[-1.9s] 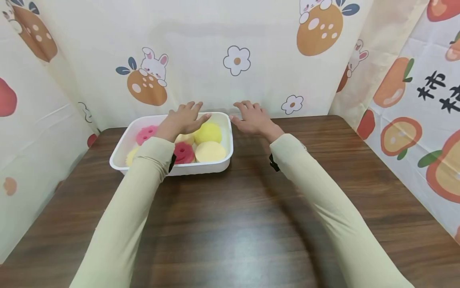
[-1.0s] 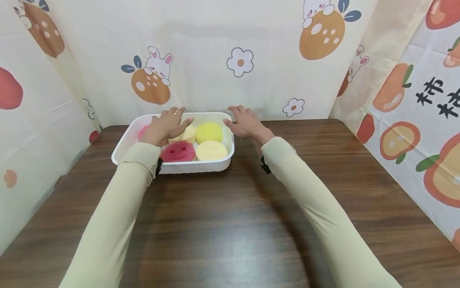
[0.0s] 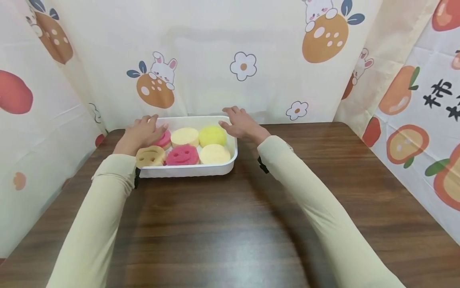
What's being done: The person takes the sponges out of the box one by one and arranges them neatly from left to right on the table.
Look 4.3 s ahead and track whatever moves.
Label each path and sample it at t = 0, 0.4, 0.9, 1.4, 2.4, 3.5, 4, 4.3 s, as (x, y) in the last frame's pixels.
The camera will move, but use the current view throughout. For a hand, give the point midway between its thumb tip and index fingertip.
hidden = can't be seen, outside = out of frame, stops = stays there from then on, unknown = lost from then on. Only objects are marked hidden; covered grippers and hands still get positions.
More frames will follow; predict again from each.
left hand: (161, 120) (149, 124) (139, 128) (132, 132) (129, 141) (129, 146) stops
right hand: (221, 115) (219, 118) (217, 122) (215, 121) (210, 124) (209, 127) stops

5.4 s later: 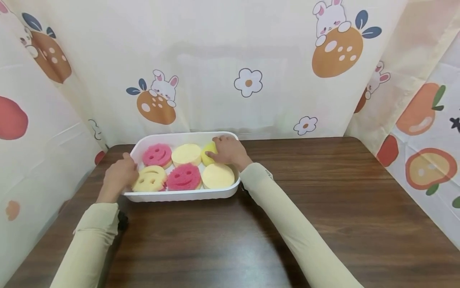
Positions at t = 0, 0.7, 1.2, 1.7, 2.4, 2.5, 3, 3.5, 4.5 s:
bright yellow smiley sponge: (213, 154) (213, 154) (212, 153) (211, 152) (209, 151) (210, 151) (209, 151) (210, 150) (212, 143)
right hand: (210, 147) (209, 147) (207, 146) (208, 143) (209, 142) (209, 142) (210, 139) (211, 138) (218, 131)

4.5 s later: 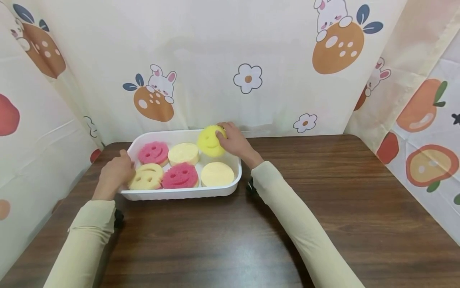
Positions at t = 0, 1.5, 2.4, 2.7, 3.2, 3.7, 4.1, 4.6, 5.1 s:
bright yellow smiley sponge: (211, 141) (233, 135) (246, 136) (250, 137) (253, 142) (252, 145) (252, 148) stops
right hand: (217, 128) (241, 122) (256, 124) (260, 125) (262, 129) (260, 133) (260, 135) stops

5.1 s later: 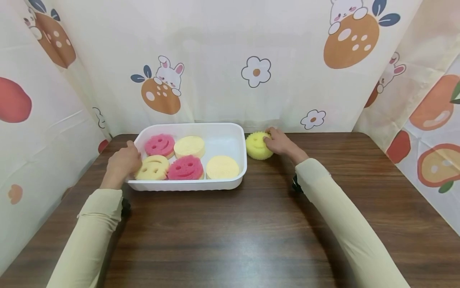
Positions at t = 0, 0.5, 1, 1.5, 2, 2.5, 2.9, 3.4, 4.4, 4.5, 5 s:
right hand: (266, 134) (266, 134) (266, 132) (265, 126) (263, 123) (259, 121) (254, 120) (247, 119) (236, 120) (234, 121) (228, 125)

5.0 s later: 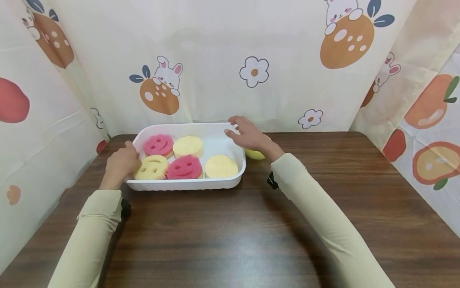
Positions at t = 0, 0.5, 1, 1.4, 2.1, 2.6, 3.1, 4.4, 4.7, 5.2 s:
right hand: (226, 125) (221, 130) (216, 134) (211, 137) (207, 142) (207, 146) (206, 146) (206, 158) (206, 161) (206, 163)

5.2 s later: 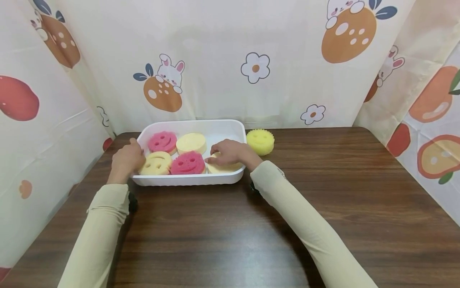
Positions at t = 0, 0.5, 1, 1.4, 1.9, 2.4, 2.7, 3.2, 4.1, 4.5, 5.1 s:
right hand: (208, 159) (209, 159) (209, 158) (209, 158) (209, 157) (209, 155) (209, 154) (210, 154) (211, 152) (211, 152) (211, 146)

